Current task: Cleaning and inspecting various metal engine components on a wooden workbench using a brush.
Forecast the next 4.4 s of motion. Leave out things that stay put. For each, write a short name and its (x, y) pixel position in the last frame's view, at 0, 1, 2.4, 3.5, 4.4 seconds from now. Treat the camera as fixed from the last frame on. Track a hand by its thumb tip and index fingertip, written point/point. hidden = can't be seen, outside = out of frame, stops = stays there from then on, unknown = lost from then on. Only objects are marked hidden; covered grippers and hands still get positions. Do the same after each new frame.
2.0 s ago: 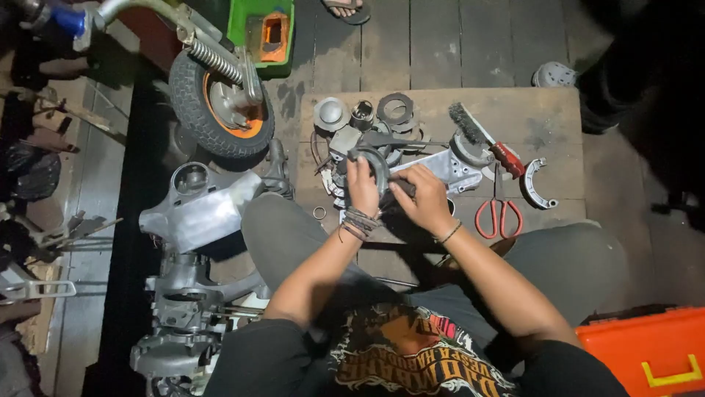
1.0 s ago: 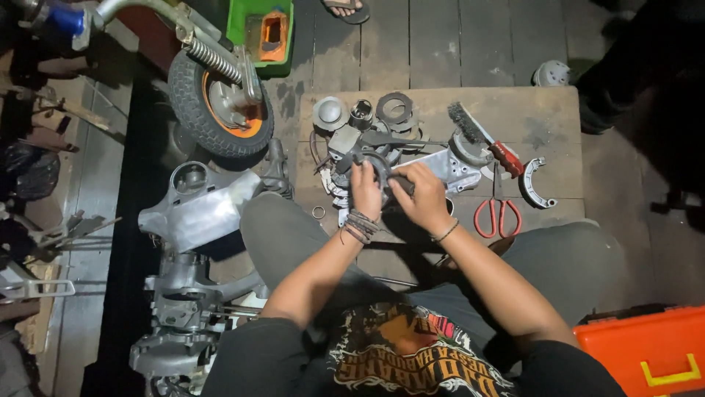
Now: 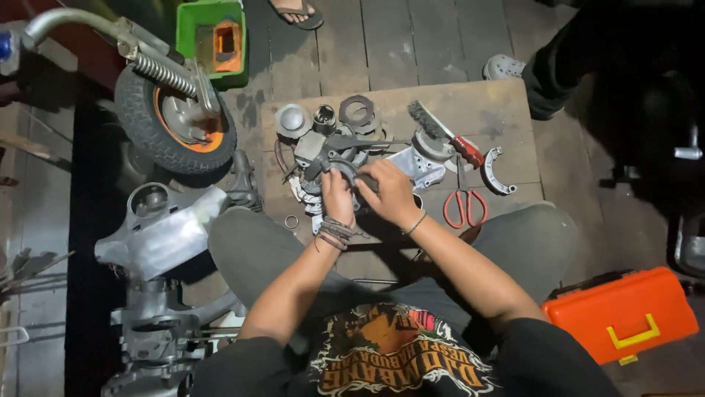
curved metal brake shoe: (345, 170) (298, 132) (304, 152) (331, 157) (324, 155)
dark-handled metal file: (361, 179) (313, 140) (321, 165) (346, 165) (344, 170)
left hand: (333, 167)/(330, 156) (279, 124)/(268, 116) (280, 149)/(273, 137) (320, 154)/(316, 141) (307, 147)/(293, 136)
right hand: (357, 180)/(359, 174) (311, 138)/(309, 132) (317, 166)/(317, 159) (342, 164)/(342, 158) (340, 170)/(339, 164)

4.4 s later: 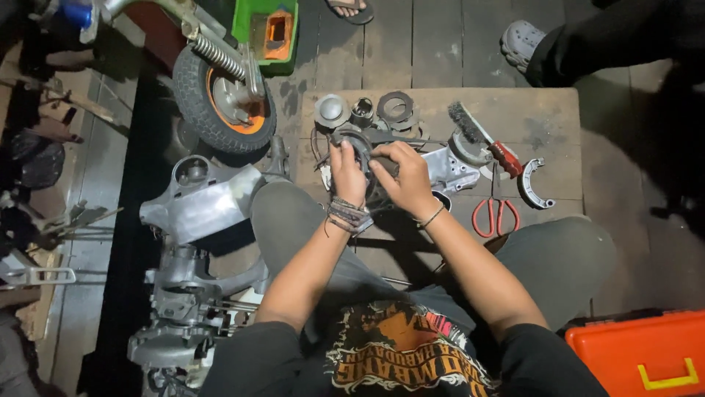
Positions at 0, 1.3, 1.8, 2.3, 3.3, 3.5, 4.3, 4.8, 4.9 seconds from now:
left hand: (343, 136)/(331, 124) (356, 142)/(345, 131) (353, 140)/(342, 130) (348, 141)/(335, 131) (358, 145)/(345, 135) (333, 138)/(321, 126) (334, 137)/(324, 127) (347, 136)/(337, 124) (354, 142)/(346, 131)

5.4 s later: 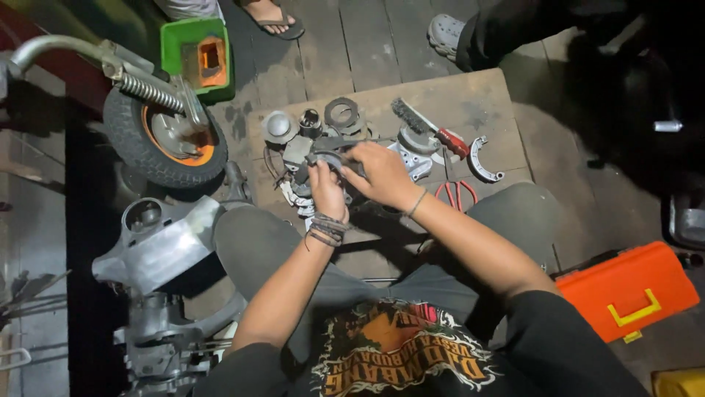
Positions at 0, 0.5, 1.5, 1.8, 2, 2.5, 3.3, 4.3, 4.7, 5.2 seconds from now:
curved metal brake shoe: (333, 162) (339, 165) stops
dark-handled metal file: (346, 167) (360, 177) (362, 179) (363, 177) (363, 171) (363, 175) (363, 170) (364, 182) (359, 188) (365, 177)
left hand: (319, 166)/(315, 157) (321, 160)/(314, 151) (329, 165)/(322, 154) (330, 162)/(323, 152) (336, 159)/(333, 149) (323, 156)/(317, 146) (334, 156)/(325, 149) (322, 161)/(312, 150) stops
right hand: (344, 169)/(347, 161) (356, 183)/(359, 175) (358, 184)/(359, 175) (359, 181)/(360, 174) (357, 173)/(361, 164) (357, 179)/(359, 170) (358, 171)/(359, 164) (356, 183)/(355, 178) (351, 190)/(353, 185) (355, 180)/(354, 174)

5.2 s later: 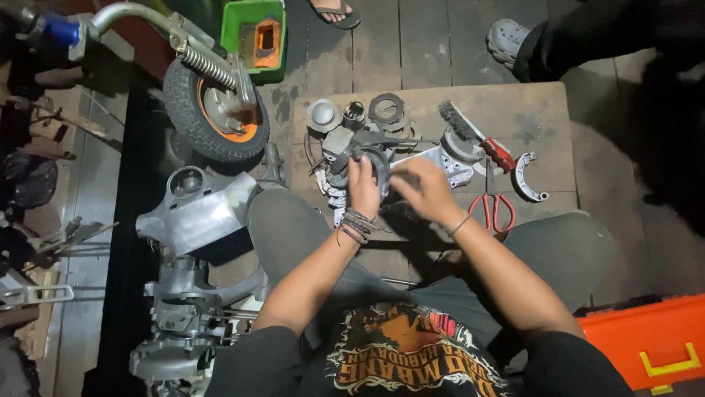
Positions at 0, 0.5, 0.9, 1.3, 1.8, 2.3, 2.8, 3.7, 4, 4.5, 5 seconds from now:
curved metal brake shoe: (379, 165) (380, 164) (382, 164) (387, 158) (385, 161) (383, 160) (386, 167) (431, 133) (483, 131) (499, 150) (501, 170)
dark-handled metal file: (402, 178) (411, 176) (400, 180) (400, 180) (406, 178) (420, 162) (491, 139) (524, 163) (537, 148) hidden hidden
left hand: (364, 154)/(352, 144) (366, 151)/(352, 142) (370, 156)/(359, 144) (379, 157)/(372, 145) (377, 157)/(376, 146) (374, 151)/(373, 144) (382, 152)/(374, 147) (431, 134)/(421, 125) (485, 134)/(473, 120) (505, 149)/(489, 145) (506, 148)/(489, 142)
right hand: (391, 179)/(391, 173) (399, 175)/(398, 169) (394, 179)/(394, 172) (394, 181)/(394, 175) (398, 177)/(398, 172) (414, 163)/(413, 156) (481, 131)/(481, 124) (519, 166)/(514, 158) (535, 155)/(541, 143) (504, 176)/(523, 181) (495, 183)/(501, 180)

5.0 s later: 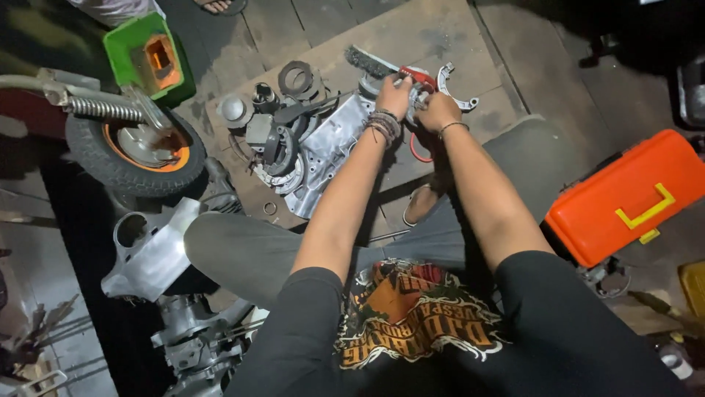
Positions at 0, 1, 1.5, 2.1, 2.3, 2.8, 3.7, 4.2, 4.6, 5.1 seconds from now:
curved metal brake shoe: (414, 99) (398, 110) (398, 110) (398, 110) (398, 110) (398, 110) (398, 110) (398, 110) (398, 110) hidden
curved metal brake shoe: (446, 88) (421, 70) (268, 121) (195, 128) (201, 125) (205, 119) (216, 112) (224, 112) stops
dark-handled metal file: hidden hidden hidden (276, 116) (285, 120) (298, 107) (300, 103) (301, 112) (301, 101) (304, 104)
left hand: (408, 75)/(395, 76) (276, 113)/(290, 112) (306, 145)/(294, 122) (264, 129)/(259, 115) (275, 132)/(266, 115) (281, 136)/(273, 122) (288, 135)/(281, 124) (295, 134)/(287, 123) stops
right hand: (417, 113)/(423, 108) (445, 70)/(448, 76) (327, 107)/(330, 104) (284, 120)/(283, 109) (284, 126)/(283, 118) (302, 112)/(308, 105) (304, 104)/(309, 99) (297, 120)/(298, 113) (301, 107)/(304, 99) (305, 111)/(306, 104)

